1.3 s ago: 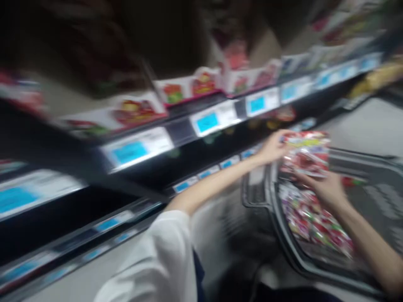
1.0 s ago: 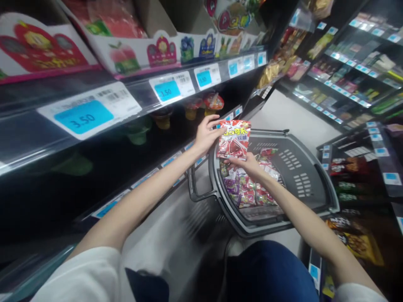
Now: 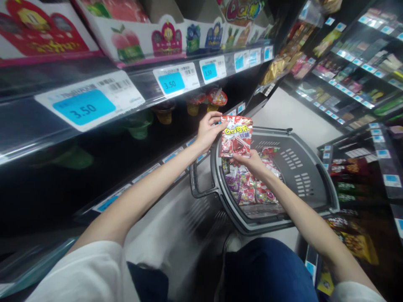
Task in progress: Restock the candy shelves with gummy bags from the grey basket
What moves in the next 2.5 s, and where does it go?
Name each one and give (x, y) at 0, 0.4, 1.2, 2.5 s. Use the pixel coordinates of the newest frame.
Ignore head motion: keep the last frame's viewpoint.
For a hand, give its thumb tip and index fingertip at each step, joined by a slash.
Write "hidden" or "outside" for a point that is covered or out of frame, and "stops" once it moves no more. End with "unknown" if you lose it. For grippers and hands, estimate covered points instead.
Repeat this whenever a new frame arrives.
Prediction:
red cola gummy bag: (236, 137) (236, 136) (226, 146) (224, 146)
left hand: (229, 124)/(221, 115) (229, 124)/(221, 116) (231, 125)/(225, 126) (231, 127)/(227, 127)
right hand: (231, 155)/(232, 159) (232, 153)/(233, 159) (236, 161)/(235, 169) (233, 163)/(233, 170)

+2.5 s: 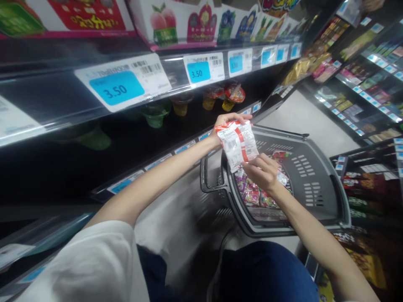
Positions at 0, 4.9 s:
left hand: (249, 125)/(244, 125) (245, 184)/(242, 184)

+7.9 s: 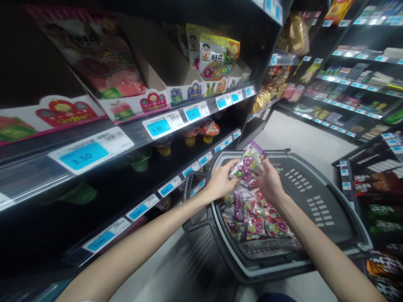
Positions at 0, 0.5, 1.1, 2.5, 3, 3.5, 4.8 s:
purple grape gummy bag: (248, 165) (250, 170) (249, 171) (271, 153) (241, 51) (234, 71) hidden
left hand: (239, 180)/(243, 163) (255, 200)/(255, 200) (254, 203)/(257, 201) (268, 162)/(273, 144) (241, 59)/(246, 33) (238, 76)/(239, 59) (226, 197)/(232, 199)
right hand: (264, 156)/(257, 159) (268, 156)/(241, 159) (268, 155)/(242, 159) (288, 146)/(289, 147) (269, 164)/(269, 162) (261, 165)/(260, 163) (226, 215)/(222, 216)

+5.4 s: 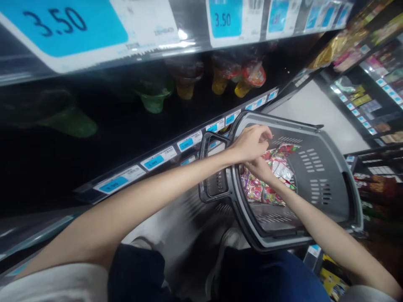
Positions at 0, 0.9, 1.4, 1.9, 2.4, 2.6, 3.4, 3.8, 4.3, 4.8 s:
yellow pineapple gummy bag: hidden (287, 133) (292, 133) (291, 135) (292, 135) (294, 134) (299, 135) (299, 135) (293, 131) (301, 127)
left hand: (260, 142)/(270, 140) (269, 155)/(274, 135) (272, 154)/(272, 141) (270, 161)/(269, 142) (270, 159)/(273, 141) (271, 158)/(273, 141) (273, 148)/(271, 136) (271, 146)/(270, 131) (273, 144)/(288, 126) (287, 138)/(281, 130)
right hand: (242, 161)/(245, 167) (313, 128)/(302, 119) (291, 135)/(280, 133) (305, 128)/(279, 128) (306, 130)/(282, 126) (307, 129)/(284, 124) (285, 145)/(281, 135) (285, 143)/(282, 135) (326, 130)/(284, 129) (303, 137)/(294, 132)

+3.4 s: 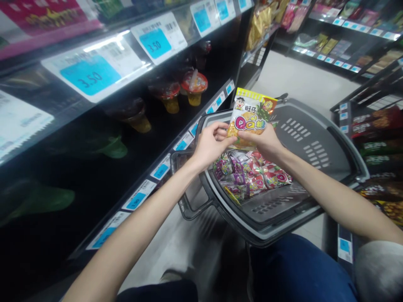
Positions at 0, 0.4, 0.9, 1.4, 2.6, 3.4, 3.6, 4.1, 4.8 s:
yellow pineapple gummy bag: (251, 118) (252, 119) (243, 118) (245, 112) (249, 119) (248, 119) (256, 125) (238, 125) (249, 125)
left hand: (237, 140)/(231, 130) (234, 139)/(226, 127) (233, 137)/(237, 115) (235, 128)/(234, 122) (241, 133)/(232, 127) (237, 131)/(231, 125) (240, 134)/(233, 125) (230, 117)/(241, 127) (246, 146)/(242, 127)
right hand: (240, 135)/(239, 124) (238, 133)/(239, 124) (262, 107)/(236, 119) (249, 121)/(246, 118) (256, 117)/(251, 120) unknown

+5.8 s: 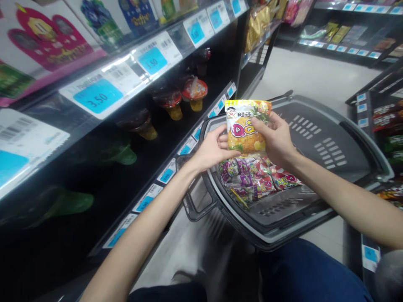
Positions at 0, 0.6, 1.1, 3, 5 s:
yellow pineapple gummy bag: (247, 127) (240, 129) (254, 118) hidden outside
left hand: (242, 154)/(238, 130) (237, 153)/(239, 124) (237, 152)/(252, 128) (189, 23)/(188, 2) (243, 176)/(243, 172)
right hand: (252, 118)/(253, 113) (241, 130)/(245, 114) (238, 139)/(239, 126) unknown

